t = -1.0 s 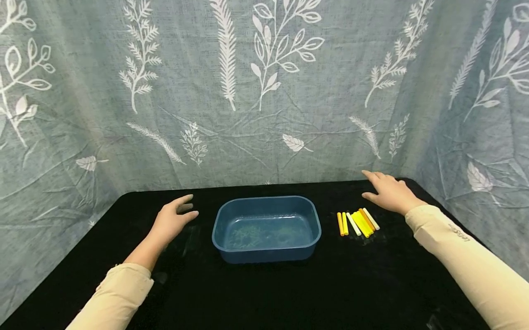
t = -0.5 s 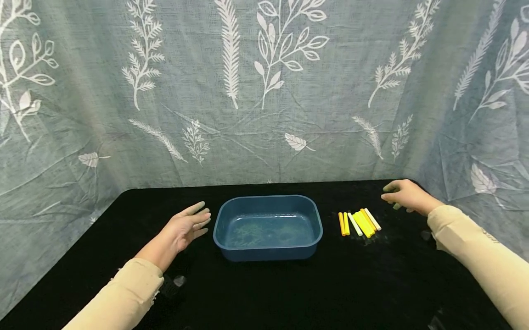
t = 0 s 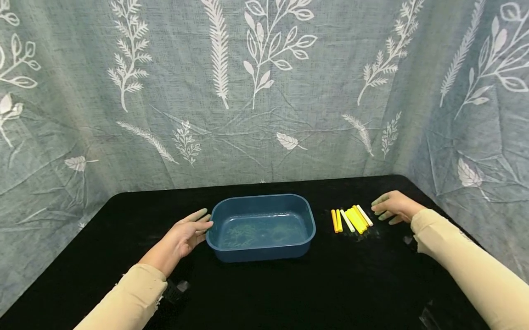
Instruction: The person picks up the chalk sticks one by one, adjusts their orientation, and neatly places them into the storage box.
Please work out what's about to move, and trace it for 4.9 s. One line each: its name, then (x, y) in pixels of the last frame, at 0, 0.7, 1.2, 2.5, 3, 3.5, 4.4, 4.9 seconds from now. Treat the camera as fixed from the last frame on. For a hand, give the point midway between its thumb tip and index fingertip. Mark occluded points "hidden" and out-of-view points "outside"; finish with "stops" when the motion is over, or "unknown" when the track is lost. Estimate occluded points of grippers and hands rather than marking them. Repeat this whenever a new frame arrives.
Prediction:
pale cream chalk stick: (365, 215) (365, 215) (366, 213) (367, 202) hidden hidden (348, 191) (340, 189)

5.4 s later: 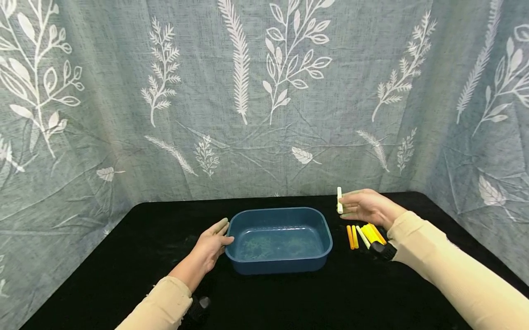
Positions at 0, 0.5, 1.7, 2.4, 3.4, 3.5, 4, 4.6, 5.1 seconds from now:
pale cream chalk stick: (340, 200) (315, 200) (255, 231) (249, 238) (243, 239) stops
right hand: (325, 197) (302, 201) (245, 230) (238, 237) (253, 212) (261, 206) (303, 197) (342, 200) (356, 208)

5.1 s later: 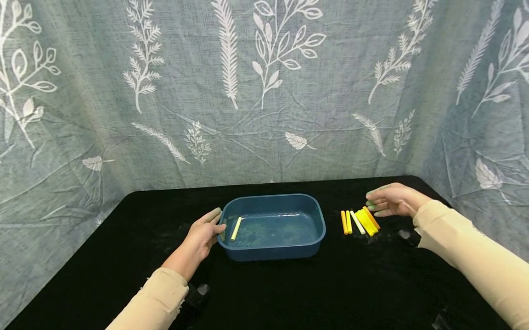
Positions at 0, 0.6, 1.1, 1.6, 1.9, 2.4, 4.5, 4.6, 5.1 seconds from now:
orange chalk stick: (372, 217) (372, 217) (372, 217) (378, 224) (380, 225) (380, 225) hidden (380, 215) (366, 202)
right hand: (351, 196) (358, 209) (350, 205) (357, 212) (365, 209) (364, 218) unknown

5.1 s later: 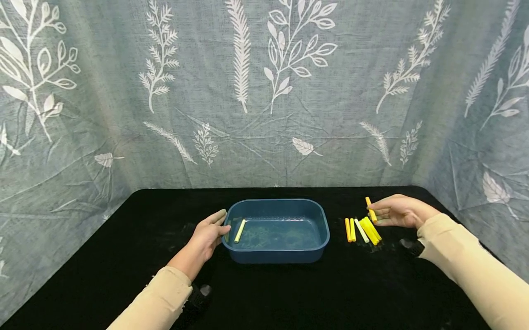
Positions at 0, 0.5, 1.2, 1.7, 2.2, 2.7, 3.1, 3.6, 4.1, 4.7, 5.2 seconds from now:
orange chalk stick: (371, 209) (347, 200) (313, 199) (286, 204) (268, 219) (253, 229) (249, 230) (245, 230) stops
right hand: (354, 207) (332, 198) (299, 197) (274, 202) (256, 215) (242, 225) (237, 225) (235, 225) (237, 223) (246, 211) (274, 195)

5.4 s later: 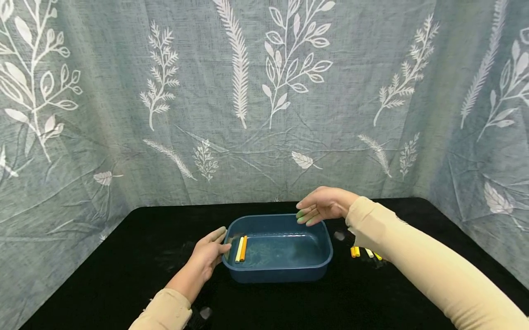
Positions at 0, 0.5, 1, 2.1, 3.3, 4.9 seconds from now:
bright yellow chalk stick: (376, 240) (376, 240) (376, 240) (376, 240) (376, 240) (395, 249)
right hand: (286, 207) (314, 206) (338, 209) (362, 223) (353, 225) (380, 244)

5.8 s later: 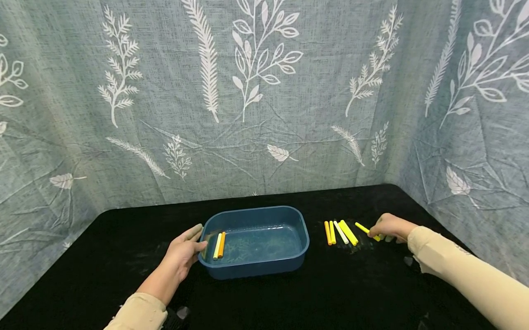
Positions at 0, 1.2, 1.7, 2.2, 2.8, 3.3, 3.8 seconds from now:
bright yellow chalk stick: (367, 231) (361, 224) (347, 217) (326, 213) (303, 209) (290, 207) (279, 209)
right hand: (359, 234) (345, 221) (332, 214) (312, 209) (290, 205) (278, 203) (267, 205)

